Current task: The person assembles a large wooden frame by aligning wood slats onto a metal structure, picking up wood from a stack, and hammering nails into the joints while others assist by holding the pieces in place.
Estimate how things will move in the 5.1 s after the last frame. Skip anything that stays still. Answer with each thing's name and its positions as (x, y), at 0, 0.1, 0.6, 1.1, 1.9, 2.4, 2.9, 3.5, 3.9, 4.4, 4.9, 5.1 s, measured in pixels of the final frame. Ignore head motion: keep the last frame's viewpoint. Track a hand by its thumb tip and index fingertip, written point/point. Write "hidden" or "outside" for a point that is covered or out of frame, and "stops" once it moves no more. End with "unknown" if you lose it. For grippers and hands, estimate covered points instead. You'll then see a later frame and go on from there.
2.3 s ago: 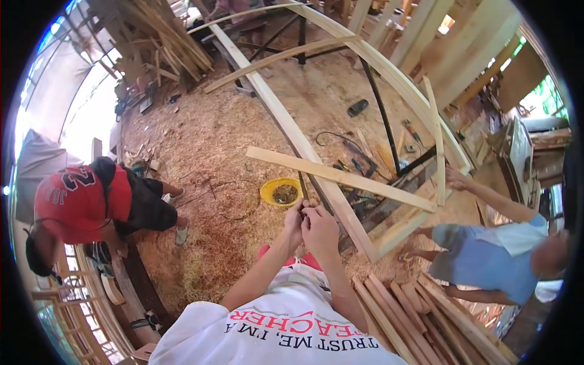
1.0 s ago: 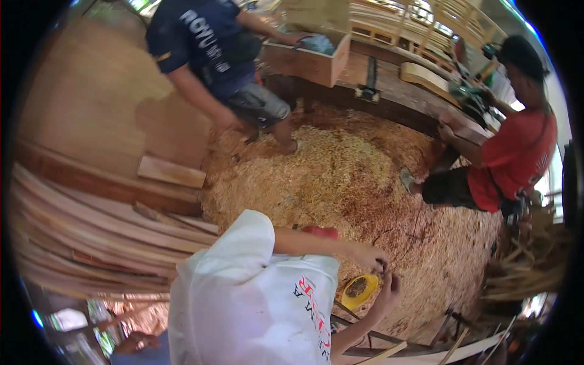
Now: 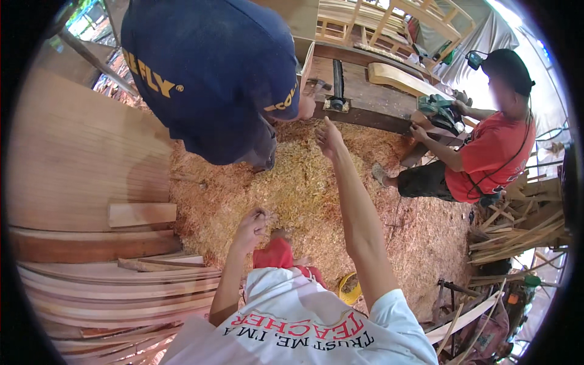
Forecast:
claw hammer with wooden handle: (315, 89) (315, 89) (317, 125) (308, 121) outside outside outside outside outside outside outside outside
small bunch of nails: (260, 217) (250, 218) (259, 224) (289, 312) outside outside outside hidden hidden hidden hidden hidden
left hand: (264, 216)/(263, 214) (255, 217)/(254, 215) (262, 222)/(258, 218) (293, 168)/(295, 172) outside outside outside outside outside outside outside outside
right hand: (326, 116)/(323, 128) (323, 113)/(322, 125) (314, 118)/(306, 118) (306, 118)/(306, 118) (255, 364)/(255, 362) outside outside outside outside outside outside outside

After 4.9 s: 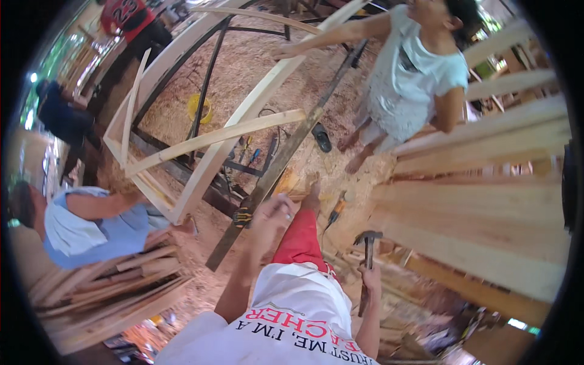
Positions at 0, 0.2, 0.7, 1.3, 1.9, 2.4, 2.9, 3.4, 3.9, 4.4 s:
claw hammer with wooden handle: (368, 260) (380, 191) (347, 79) (332, 49) (325, 10) (332, 27) (323, 27) (320, 33) (343, 14) (351, 15)
small bunch of nails: hidden hidden (326, 85) (329, 78) (279, 50) (262, 84) (316, 55) (319, 54) (296, 44) (300, 45)
left hand: (289, 208)/(292, 212) (254, 132)/(259, 133) (333, 86)/(334, 87) (335, 78)/(333, 80) (275, 48)/(277, 48) (261, 82)/(261, 81) (320, 53)/(312, 50) (323, 50)/(313, 50) (300, 40)/(300, 39) (305, 41)/(303, 41)
right hand: (360, 268)/(361, 265) (372, 195)/(374, 194) (347, 87)/(348, 90) (325, 54)/(326, 58) (319, 12)/(321, 16) (326, 31)/(323, 31) (317, 32)/(315, 32) (316, 38)/(312, 38) (341, 17)/(342, 22) (354, 22)/(363, 22)

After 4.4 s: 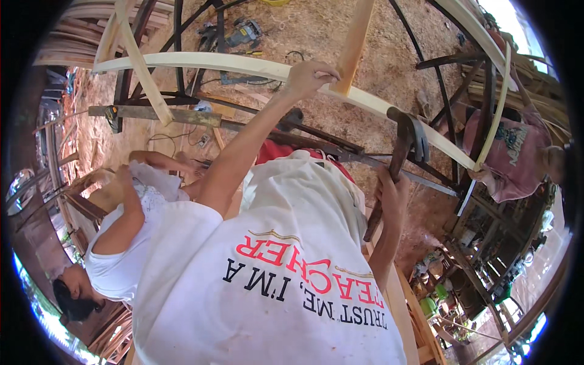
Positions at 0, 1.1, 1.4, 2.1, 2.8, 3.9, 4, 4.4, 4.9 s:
claw hammer with wooden handle: (399, 160) (358, 105) (381, 111) (399, 84) (370, 101) (356, 100) (378, 107) (380, 85) (373, 93)
small bunch of nails: (325, 75) (325, 77) (320, 57) hidden hidden hidden hidden (344, 102) (347, 103)
left hand: (336, 81)/(337, 77) (332, 87)/(333, 79) (337, 61)/(332, 60) (357, 62)/(339, 53) (358, 56)/(340, 44) (358, 59)/(332, 44) (365, 66)/(348, 52) (341, 84)/(357, 97) (342, 89)/(355, 98)
right hand: (381, 165)/(384, 181) (356, 130)/(366, 133) (376, 139)/(381, 144) (387, 126)/(390, 121) (366, 127)/(373, 127) (358, 127)/(361, 125) (372, 132)/(376, 119) (360, 104)/(371, 98) (359, 119)/(369, 106)

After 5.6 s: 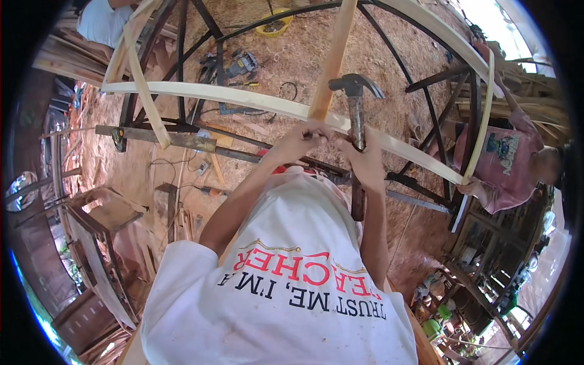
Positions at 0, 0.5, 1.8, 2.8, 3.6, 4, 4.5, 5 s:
claw hammer with wooden handle: (357, 126) (371, 142) (346, 132) (363, 138) (341, 135) (353, 158) (376, 178) (449, 248)
small bunch of nails: (315, 134) (312, 107) hidden hidden hidden hidden hidden hidden
left hand: (323, 143)/(327, 139) (319, 111)/(322, 109) (331, 86)/(319, 77) (331, 85)/(316, 80) (332, 83)/(310, 69) (319, 151)/(319, 161) (362, 178)/(357, 179) (457, 161)/(450, 157)
right hand: (340, 143)/(348, 139) (359, 150)/(361, 152) (345, 159)/(353, 155) (351, 156)/(357, 150) (340, 157)/(347, 148) (341, 178)/(350, 171) (371, 195)/(377, 189) (442, 253)/(441, 254)

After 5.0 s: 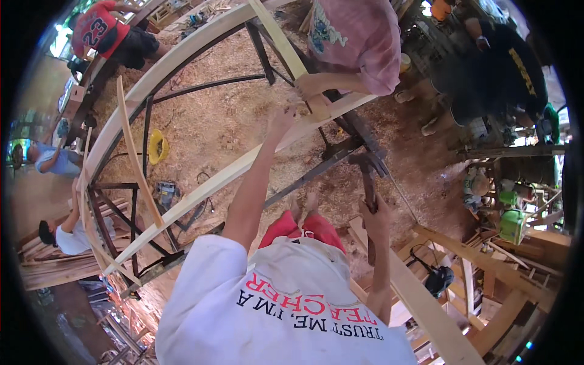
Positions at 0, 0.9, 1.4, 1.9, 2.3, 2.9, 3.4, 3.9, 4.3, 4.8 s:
claw hammer with wooden handle: (369, 190) (422, 143) (417, 112) (405, 104) (408, 85) (465, 3) (454, 80) (385, 52) (386, 56) (388, 62)
pale yellowish wooden slat: (283, 46) (299, 35) (292, 30) (291, 26) (283, 17) outside (419, 79) (342, 35) (335, 54) (338, 54)
left hand: (296, 107)/(292, 111) (340, 102)/(335, 100) (319, 76)/(324, 79) (310, 68)/(323, 77) (330, 95)/(314, 94) (341, 104)/(330, 83) (308, 110)/(307, 99) (263, 5)/outside (380, 127)/(370, 126) (348, 84)/(334, 85)
right hand: (360, 205)/(365, 205) (418, 153)/(420, 156) (418, 123)/(421, 125) (412, 118)/(414, 118) (411, 99)/(411, 98) outside (461, 84)/(462, 78) (388, 66)/(390, 64) (327, 42)/(332, 45) (385, 77)/(385, 75)

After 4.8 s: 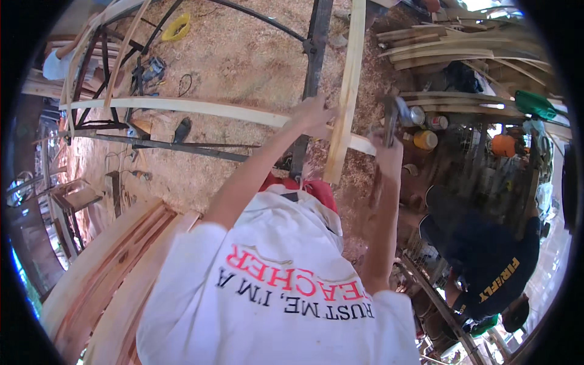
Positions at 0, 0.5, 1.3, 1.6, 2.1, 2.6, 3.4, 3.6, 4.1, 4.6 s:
claw hammer with wooden handle: (390, 128) (341, 145) (355, 118) (361, 120) (350, 120) (350, 121) (347, 121) (360, 125) (320, 111) (311, 122)
pale yellowish wooden slat: (351, 78) (363, 64) (361, 51) (372, 55) (366, 33) (361, 48) (356, 55) (363, 58) (356, 27) (351, 31)
left hand: (333, 110)/(322, 100) (359, 86)/(356, 81) (344, 94)/(349, 92) (357, 85)/(359, 86) (358, 74)/(358, 74) (358, 75)/(357, 73) (355, 69)/(355, 72) (332, 62)/(338, 73) (318, 108)/(330, 110) (319, 122)/(326, 122)
right hand: (370, 137)/(374, 136) (338, 159)/(351, 142) (346, 132)/(357, 116) (352, 135)/(362, 120) (346, 134)/(356, 118) (344, 133)/(354, 121) (341, 135)/(352, 123) (354, 134)/(365, 124) (321, 129)/(329, 127) (318, 142)/(328, 135)

